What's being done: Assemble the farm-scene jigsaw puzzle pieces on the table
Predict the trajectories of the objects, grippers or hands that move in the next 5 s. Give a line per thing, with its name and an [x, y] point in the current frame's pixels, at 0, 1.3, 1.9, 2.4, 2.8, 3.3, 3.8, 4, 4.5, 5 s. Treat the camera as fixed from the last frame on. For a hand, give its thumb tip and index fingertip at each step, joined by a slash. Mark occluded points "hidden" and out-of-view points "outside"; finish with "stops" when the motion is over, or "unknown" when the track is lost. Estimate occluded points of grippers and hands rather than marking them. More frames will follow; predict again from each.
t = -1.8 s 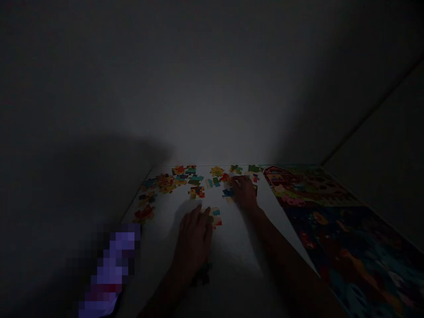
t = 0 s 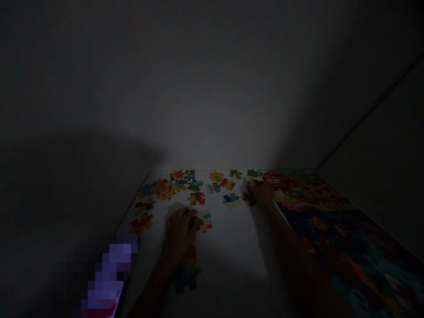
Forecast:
cream, red and blue puzzle piece: [251, 185] [212, 223] [213, 225] [220, 224] stops
green, yellow and brown puzzle piece: [248, 198] [248, 198] [248, 198] [249, 197] [248, 197] [253, 191] stops
blue and cream puzzle piece: [231, 201] [231, 201] [231, 201] [231, 201] [231, 201] [231, 201] [229, 202] [230, 204] [229, 210] [225, 221]
left hand: [193, 220]/[196, 213] [201, 228]/[204, 218] [201, 227]/[204, 217] [197, 223]/[200, 215] [219, 220]/[221, 214] [220, 225]/[218, 212] [218, 226]/[216, 212] stops
right hand: [248, 187]/[256, 183] [217, 217]/[220, 211] [217, 217]/[216, 211] [253, 192]/[253, 193] [255, 191]/[252, 191] [253, 190]/[251, 187] [237, 209]/[227, 204] [230, 209]/[236, 199] [232, 215]/[233, 202] [230, 225]/[224, 210]

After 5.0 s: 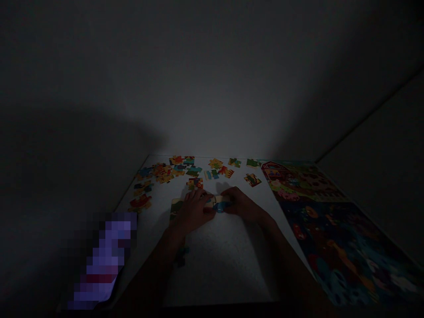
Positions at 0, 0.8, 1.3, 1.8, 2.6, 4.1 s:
teal and cream puzzle piece: [211, 174] [211, 174] [211, 174] [211, 174] [211, 174] [230, 203]
left hand: [212, 210]/[214, 198] [212, 211]/[216, 201] [210, 213]/[210, 198] [202, 219]/[203, 201] [221, 216]/[222, 200] [221, 211]/[222, 197]
right hand: [226, 209]/[221, 196] [227, 198]/[222, 197] unknown

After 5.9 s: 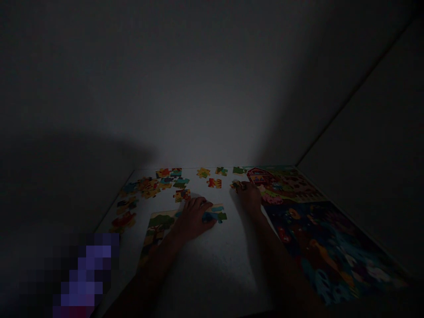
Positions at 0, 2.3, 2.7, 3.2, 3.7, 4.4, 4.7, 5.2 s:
green corner puzzle piece: [239, 170] hidden [227, 209] [224, 208] [228, 206] stops
orange and dark red puzzle piece: [182, 195] [203, 188] stops
left hand: [213, 220]/[213, 206] [214, 215]/[211, 197] [214, 215]/[215, 203] [212, 214]/[215, 204] [214, 215]/[221, 208] stops

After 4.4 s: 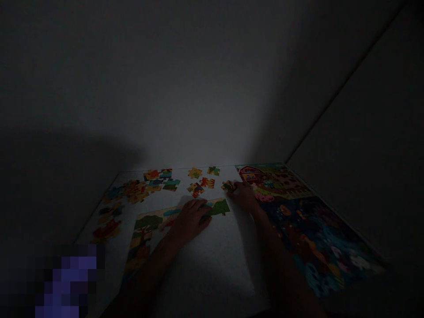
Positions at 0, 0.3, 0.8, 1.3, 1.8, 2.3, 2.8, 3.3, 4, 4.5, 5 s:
green and yellow puzzle piece: [213, 170] [213, 170] [213, 170] [213, 170] [212, 171] [213, 173] [219, 176] [219, 181] [229, 184] [223, 186] [226, 179]
right hand: [229, 192]/[233, 185] [230, 191]/[233, 184] [232, 187]/[230, 185] [228, 183]/[226, 179] [215, 175]/[220, 171] [214, 174]/[220, 171] [218, 180]/[222, 174] [223, 179]/[225, 176] [234, 181]/[236, 181] [226, 184]/[232, 186] [224, 188]/[223, 182]

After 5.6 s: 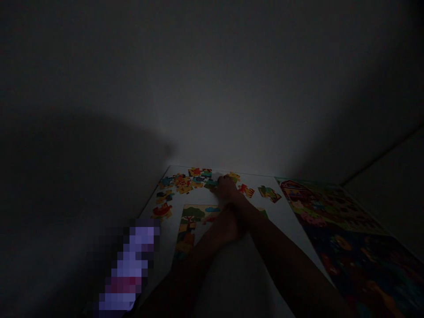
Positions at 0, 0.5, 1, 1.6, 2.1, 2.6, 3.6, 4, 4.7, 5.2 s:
green and teal puzzle piece: [211, 185] [241, 195] [267, 233] [268, 233] [259, 210] [252, 191] stops
teal, green and brown puzzle piece: [207, 173] [207, 173] [207, 173] [207, 173] [207, 173] [207, 173] [224, 181] [257, 195] stops
right hand: [210, 191]/[217, 183] [245, 193]/[244, 188] [268, 229]/[267, 216] [261, 238]/[268, 223] unknown

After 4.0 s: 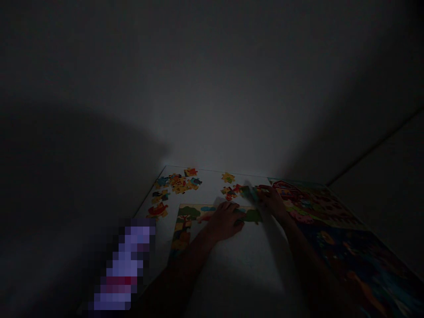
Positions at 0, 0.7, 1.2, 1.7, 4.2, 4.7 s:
teal, green and brown puzzle piece: [250, 194] [249, 197] [249, 197] [249, 197] [249, 195] [252, 184]
yellow and orange puzzle piece: [182, 186] [182, 186] [182, 186] hidden [198, 189] [198, 189]
right hand: [255, 191]/[255, 187] [202, 187]/[198, 182] [191, 189]/[189, 184] unknown

